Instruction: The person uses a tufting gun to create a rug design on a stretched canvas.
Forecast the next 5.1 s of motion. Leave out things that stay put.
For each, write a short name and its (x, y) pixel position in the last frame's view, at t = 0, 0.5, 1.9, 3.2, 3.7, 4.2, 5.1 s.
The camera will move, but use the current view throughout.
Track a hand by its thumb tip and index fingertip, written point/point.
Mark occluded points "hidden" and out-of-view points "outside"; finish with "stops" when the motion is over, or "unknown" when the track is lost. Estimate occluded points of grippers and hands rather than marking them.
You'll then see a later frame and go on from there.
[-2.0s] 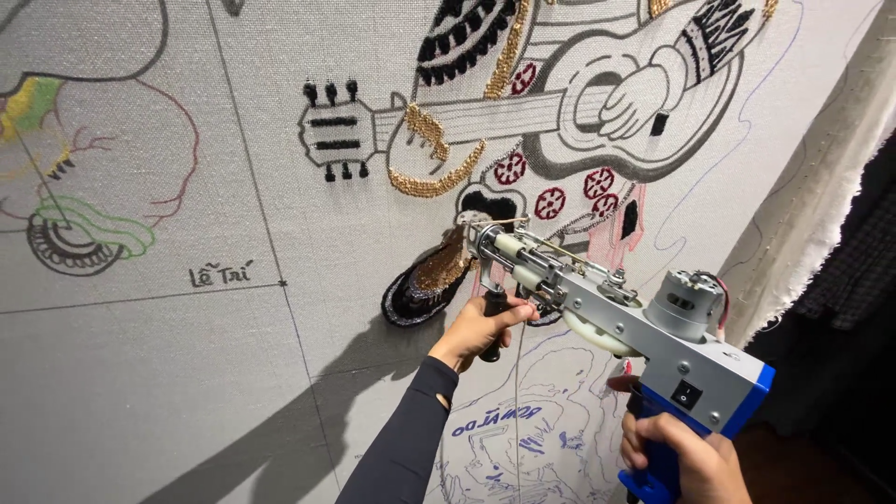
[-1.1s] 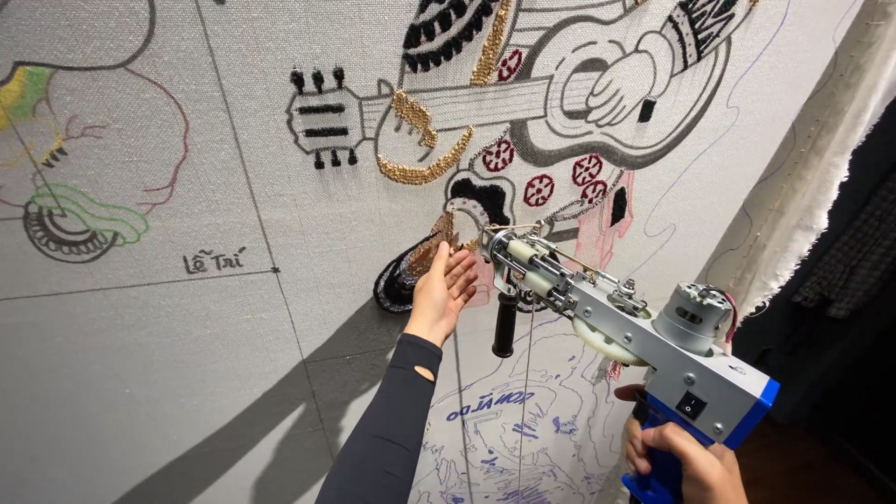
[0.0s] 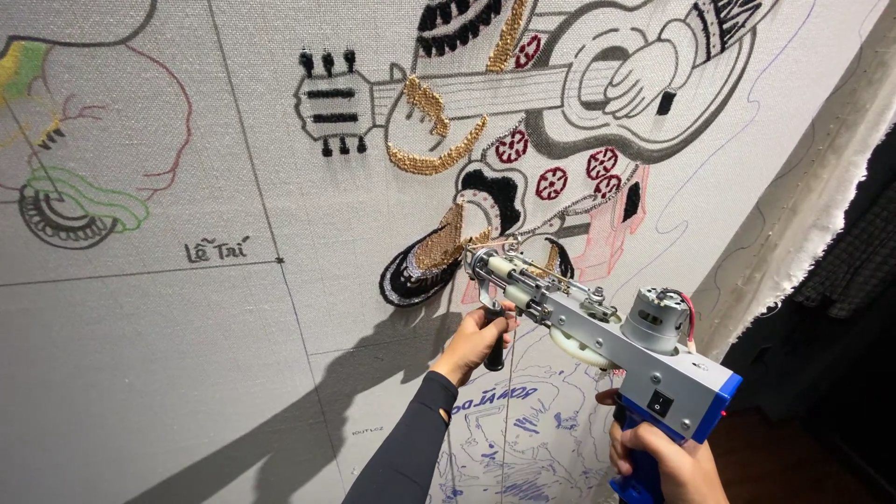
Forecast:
silver and blue tufting gun: (626, 350) (626, 347) (580, 336) (618, 341) (579, 328) (547, 329) (535, 329)
left hand: (508, 321)/(515, 311) (518, 318)/(518, 309) (501, 301)/(494, 301) (509, 301)/(508, 304) (497, 288)/(495, 293) (482, 288)/(482, 296) (472, 282)/(471, 293)
right hand: (630, 435)/(610, 400) (630, 428)/(609, 397) (578, 406)/(575, 375) (614, 419)/(595, 391) (585, 397)/(573, 375) (548, 395)/(544, 369) (523, 390)/(520, 380)

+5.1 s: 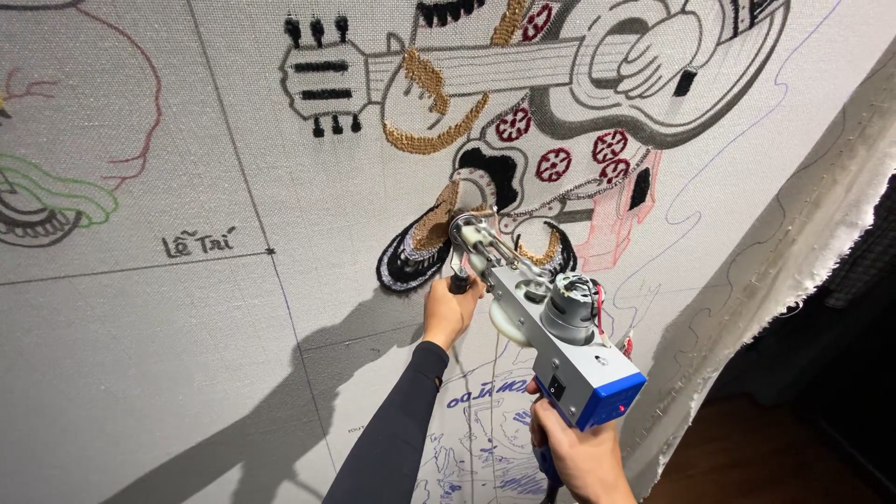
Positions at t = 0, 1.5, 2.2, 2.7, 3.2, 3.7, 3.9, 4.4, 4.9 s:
silver and blue tufting gun: (549, 333) (570, 325) (575, 312) (584, 309) (681, 332) (735, 363) (718, 367) stops
left hand: (480, 280)/(478, 291) (490, 263)/(484, 274) (492, 254)/(486, 269) (495, 247)/(486, 260) (551, 286)/(556, 288) (587, 299)/(586, 304) (579, 317)/(579, 314) (470, 234)/(493, 243) (492, 256)/(499, 262)
right hand: (538, 401)/(534, 390) (554, 398)/(552, 381) (556, 387)/(555, 372) (563, 384)/(560, 365) (678, 426)/(661, 393) (737, 462)/(700, 407) (722, 469)/(688, 420) (728, 474)/(694, 431) (727, 478)/(692, 425)

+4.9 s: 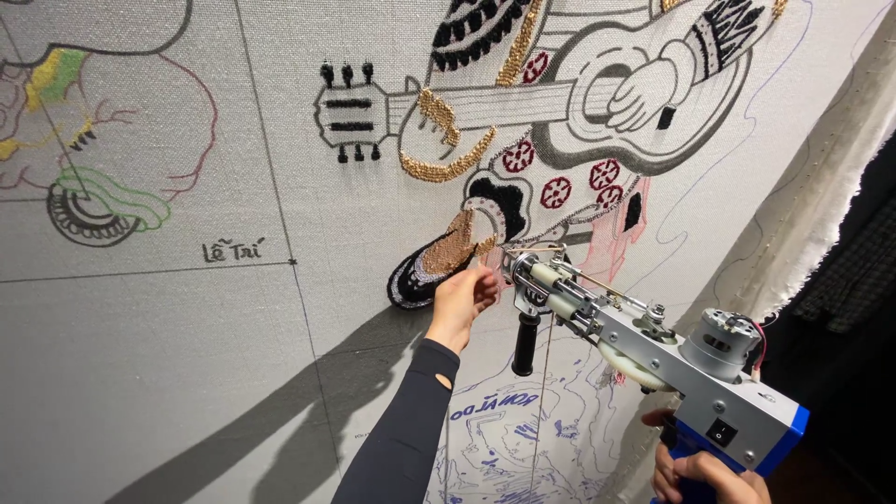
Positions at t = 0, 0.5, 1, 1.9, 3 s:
silver and blue tufting gun: (679, 370) (670, 376) (667, 380) (672, 377) (458, 326)
tan yarn strand: (540, 399) (540, 399) (540, 399) (540, 399) (616, 499)
left hand: (478, 266)/(485, 272) (474, 258)/(462, 256) (469, 268)/(463, 269) (523, 325)/(519, 318) (380, 320)/(376, 336)
right hand: (688, 468)/(661, 423) (681, 464)/(654, 432) (682, 473)/(647, 436) (701, 444)/(650, 429) outside

